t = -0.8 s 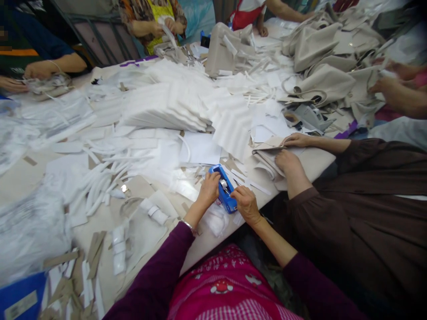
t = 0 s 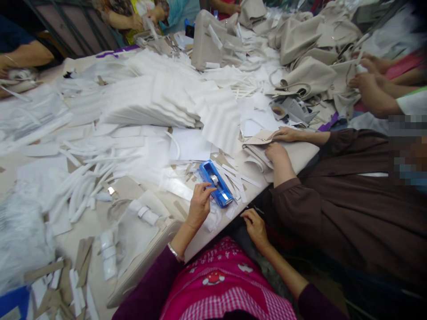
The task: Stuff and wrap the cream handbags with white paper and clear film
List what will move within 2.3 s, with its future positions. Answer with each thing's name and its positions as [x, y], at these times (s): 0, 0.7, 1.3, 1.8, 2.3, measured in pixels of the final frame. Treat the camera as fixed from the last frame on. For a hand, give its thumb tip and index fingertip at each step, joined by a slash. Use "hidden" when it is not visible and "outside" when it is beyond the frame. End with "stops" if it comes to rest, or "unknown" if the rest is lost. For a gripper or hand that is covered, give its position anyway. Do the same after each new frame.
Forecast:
left hand: [208, 195]/[218, 190] [206, 206]/[214, 201] [203, 210]/[211, 206] [196, 224]/[206, 219] [106, 297]/[117, 277]
right hand: [245, 216]/[241, 215] [230, 205]/[233, 208] [255, 203]/[260, 202] [251, 202]/[255, 208] [202, 241]/[208, 242]

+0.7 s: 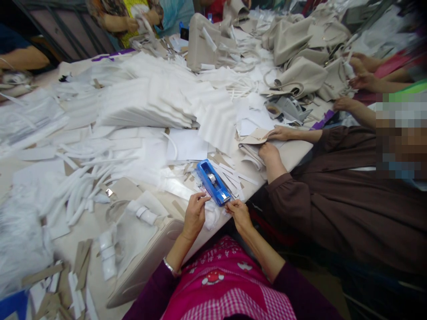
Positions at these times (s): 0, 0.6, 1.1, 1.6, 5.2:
cream handbag with gold clasp: [139, 244] [139, 244] [139, 244] [139, 244] [131, 269]
left hand: [203, 204]/[211, 199] [201, 208]/[209, 204] [194, 222]/[203, 216] [105, 296]/[116, 276] [104, 316]/outside
right hand: [228, 203]/[230, 206] [252, 200]/[257, 200] [248, 200]/[252, 205] [200, 239]/[206, 240] [111, 275]/[97, 267]

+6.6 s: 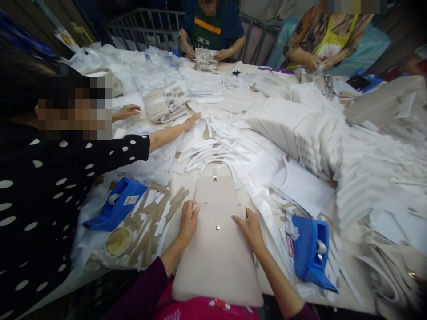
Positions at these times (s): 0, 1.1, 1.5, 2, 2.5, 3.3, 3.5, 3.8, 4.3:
thin white paper sheet: hidden hidden hidden hidden hidden [301, 180] [284, 159] [260, 179] [216, 227]
left hand: [196, 209]/[198, 206] [209, 212]/[210, 201] [212, 213]/[216, 202] [209, 208]/[216, 199] [218, 227]/[220, 208] [220, 233]/[224, 214] [221, 234]/[224, 215] [223, 238]/[223, 217] unknown
right hand: [236, 215]/[242, 206] [221, 218]/[216, 207] [220, 219]/[218, 204] [217, 217]/[215, 206] [219, 215]/[216, 207] [284, 177]/[281, 177] [299, 170]/[295, 172] [258, 204]/[255, 202] [225, 249]/[215, 245]

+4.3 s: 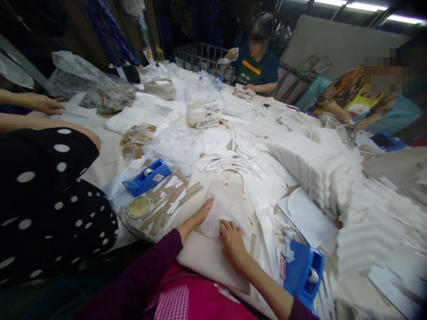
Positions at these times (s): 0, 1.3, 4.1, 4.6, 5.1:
thin white paper sheet: [223, 218] [217, 221] [226, 211] [225, 226] [225, 226]
right hand: [227, 236]/[219, 232] [216, 221]/[215, 208] [235, 208]/[233, 210] [246, 187]/[245, 182] [256, 176]/[253, 171]

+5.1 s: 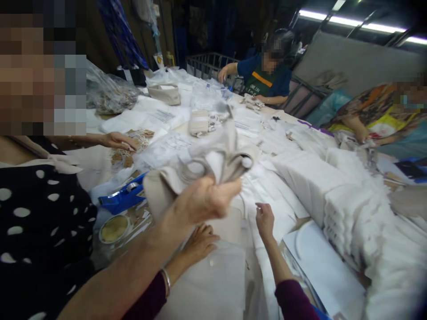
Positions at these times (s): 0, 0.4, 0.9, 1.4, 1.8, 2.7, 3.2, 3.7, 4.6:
cream handbag with gold clasp: [213, 274] [213, 274] [213, 274] [213, 274] [213, 274] [213, 274] [213, 274] [210, 286] [205, 307]
thin white paper sheet: [217, 277] [217, 277] [217, 277] [217, 277] [217, 277] [217, 277] [217, 277] [217, 277] [205, 305]
white foam strip: hidden [251, 182] [221, 233] [222, 235] [224, 237] [205, 237] [217, 241] [222, 241] hidden
left hand: [221, 243]/[226, 238] [218, 249]/[222, 240] [218, 250]/[220, 237] [218, 250]/[222, 236] [217, 250]/[220, 237] [218, 249]/[218, 238] [216, 249]/[217, 239] [219, 253]/[217, 239] [209, 278]/[212, 247]
right hand: [261, 205]/[256, 196] [256, 187]/[254, 182] [230, 238]/[225, 235] [242, 243]/[240, 243] [247, 247]/[246, 251] [230, 226]/[225, 217] [221, 243]/[220, 240] [227, 208]/[229, 204] [216, 275]/[213, 269]

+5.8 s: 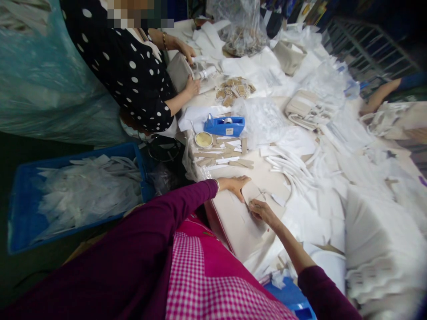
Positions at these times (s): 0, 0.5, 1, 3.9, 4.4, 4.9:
cream handbag with gold clasp: [246, 215] [245, 209] [242, 210] [247, 203] [238, 191] [255, 174]
right hand: [250, 206]/[255, 212] [248, 205]/[246, 207] [248, 202]/[245, 202] [248, 190]/[242, 186] [233, 194]/[230, 188] [245, 172]/[243, 170]

